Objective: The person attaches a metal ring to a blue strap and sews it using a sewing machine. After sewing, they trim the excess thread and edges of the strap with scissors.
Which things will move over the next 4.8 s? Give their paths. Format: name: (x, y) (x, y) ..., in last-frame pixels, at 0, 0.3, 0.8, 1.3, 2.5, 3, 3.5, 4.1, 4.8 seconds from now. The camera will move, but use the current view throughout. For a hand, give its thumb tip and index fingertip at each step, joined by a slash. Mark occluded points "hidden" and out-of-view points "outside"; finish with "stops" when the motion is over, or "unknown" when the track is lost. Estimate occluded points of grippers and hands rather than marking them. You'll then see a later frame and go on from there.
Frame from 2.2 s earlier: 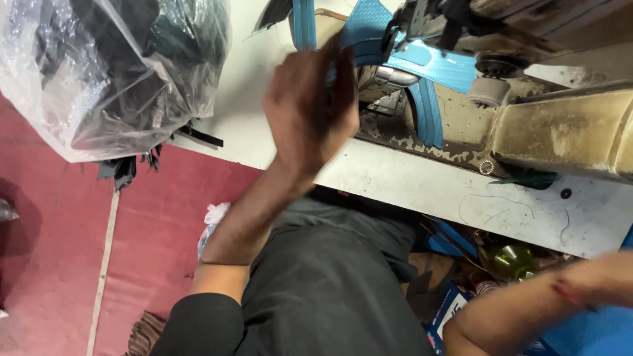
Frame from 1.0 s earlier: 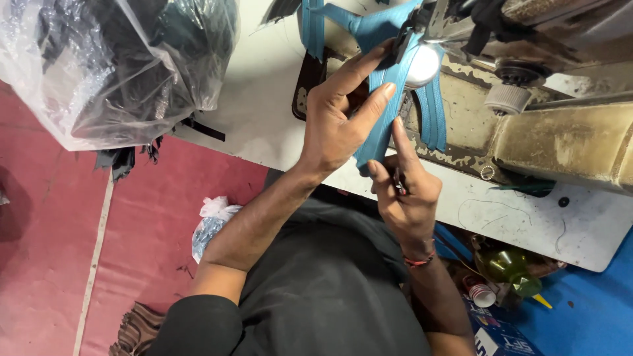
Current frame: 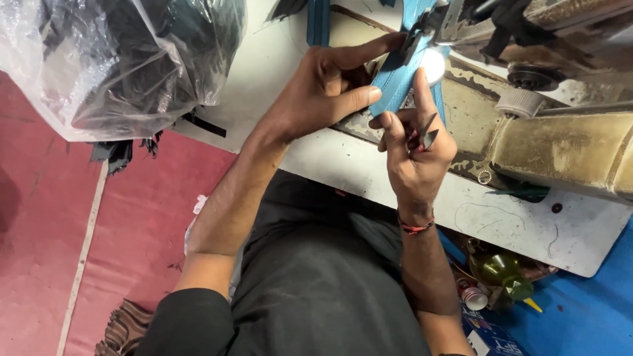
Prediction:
blue sandal strap: (408, 44) (409, 39) (421, 18) (443, 59) stops
blue sandal strap with black lining: (438, 104) (438, 104) (438, 104) (438, 104) (463, 154) (472, 157) (511, 166) (517, 153) (519, 149)
red-handled thread snips: (422, 139) (422, 147) (399, 174) (435, 151) (491, 200) (507, 201) (555, 214) (540, 182) (495, 188)
left hand: (377, 97)/(399, 37) (381, 77)/(404, 23) (402, 42)/outside (371, 68)/(365, 26) (400, 140)/(411, 132) (397, 146)/(414, 126) (396, 145)/(417, 131) (398, 142)/(420, 119) (400, 141)/(425, 122)
right hand: (387, 114)/(420, 72) (390, 122)/(420, 82) (385, 171)/(392, 138) (423, 147)/(428, 126) (465, 165)/(506, 147) (474, 164)/(546, 148) (519, 172)/(584, 162) (515, 183)/(565, 169) (477, 175)/(520, 162)

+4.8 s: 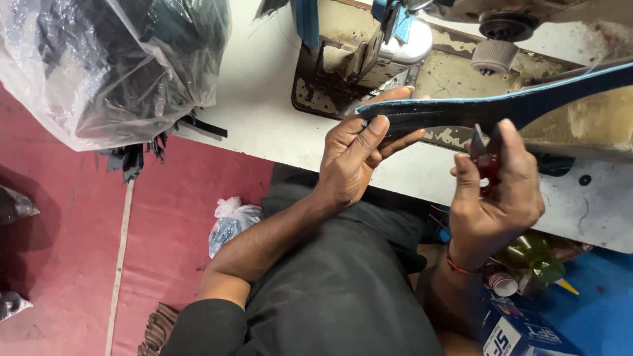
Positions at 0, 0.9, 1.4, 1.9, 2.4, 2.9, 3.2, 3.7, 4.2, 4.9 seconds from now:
blue sandal strap with black lining: (500, 112) (453, 120) (471, 112) (482, 124) (475, 124) (466, 124) (463, 126) (455, 129) (451, 127) (480, 113)
red-handled thread snips: (486, 158) (496, 149) (540, 145) (418, 147) (412, 146) (412, 145) (408, 143) (401, 137) (416, 137) (436, 136)
left hand: (380, 120)/(404, 97) (322, 114)/(345, 100) (362, 124)/(385, 111) (390, 139)/(410, 111) (390, 146)/(412, 111) (393, 146)/(410, 116) (393, 144)/(412, 116) (388, 144)/(405, 113) (379, 148)/(400, 115) (374, 129)/(399, 107)
right hand: (466, 147)/(509, 128) (464, 133)/(513, 109) (513, 140)/(553, 122) (407, 150)/(431, 125) (403, 151)/(424, 126) (404, 150)/(421, 126) (404, 147)/(420, 126) (415, 143)/(419, 123) (419, 145)/(407, 111) (425, 140)/(451, 116)

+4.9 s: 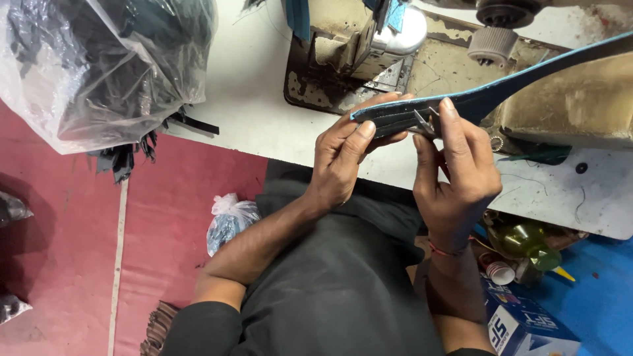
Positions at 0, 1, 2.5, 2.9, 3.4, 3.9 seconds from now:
blue sandal strap with black lining: (475, 104) (468, 101) (418, 134) (412, 127) (421, 123) (420, 122)
red-handled thread snips: (431, 130) (429, 134) (472, 135) (463, 152) (417, 140) (415, 139)
left hand: (367, 124)/(393, 100) (361, 126)/(387, 111) (384, 135)/(395, 115) stops
right hand: (420, 133)/(445, 108) (410, 135)/(440, 107) (449, 123)/(464, 116) (454, 144)/(493, 119) (406, 147)/(431, 114) (405, 145)/(430, 115)

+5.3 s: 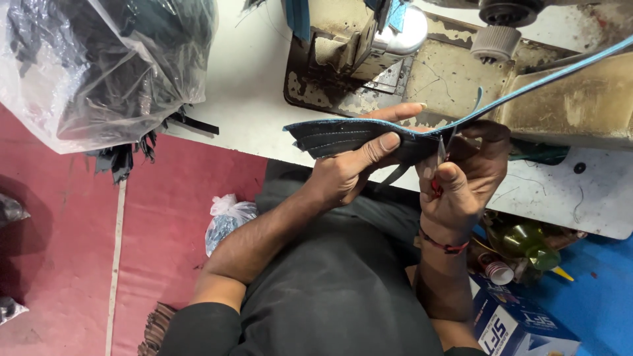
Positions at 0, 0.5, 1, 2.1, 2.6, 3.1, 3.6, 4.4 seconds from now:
blue sandal strap with black lining: (425, 142) (427, 144) (421, 154) (394, 129) (386, 144) (364, 125) (373, 128) (372, 128)
red-handled thread snips: (439, 168) (444, 165) (449, 169) (527, 149) (530, 148) (507, 128) (423, 141) (415, 132)
left hand: (391, 136)/(415, 108) (399, 142)/(419, 115) (395, 141)/(420, 129) (357, 121)/(371, 105) (354, 124)/(371, 113) (389, 134)/(399, 131) (391, 140)/(400, 119) (388, 138)/(397, 108)
right hand: (444, 166)/(464, 138) (454, 167)/(473, 137) (457, 165)/(475, 140) (492, 148)/(530, 127) (511, 124)/(501, 109) (489, 120)/(506, 116) (414, 140)/(440, 121) (405, 137)/(430, 112)

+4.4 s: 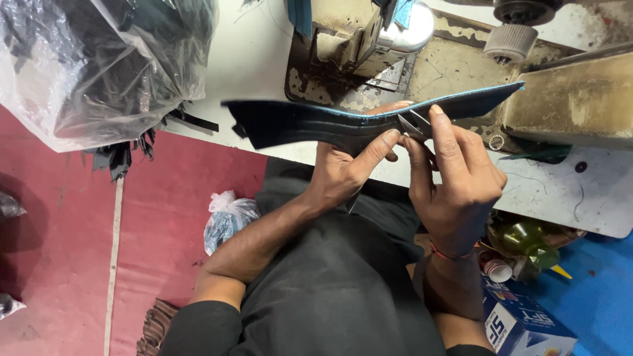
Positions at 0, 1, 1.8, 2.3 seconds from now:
blue sandal strap with black lining: (376, 127) (378, 130) (383, 130) (362, 122)
red-handled thread snips: (420, 132) (417, 130) (409, 123) (476, 140)
right hand: (410, 136)/(436, 111) (407, 137)/(433, 111) (416, 131)/(428, 103) (447, 129)/(483, 106)

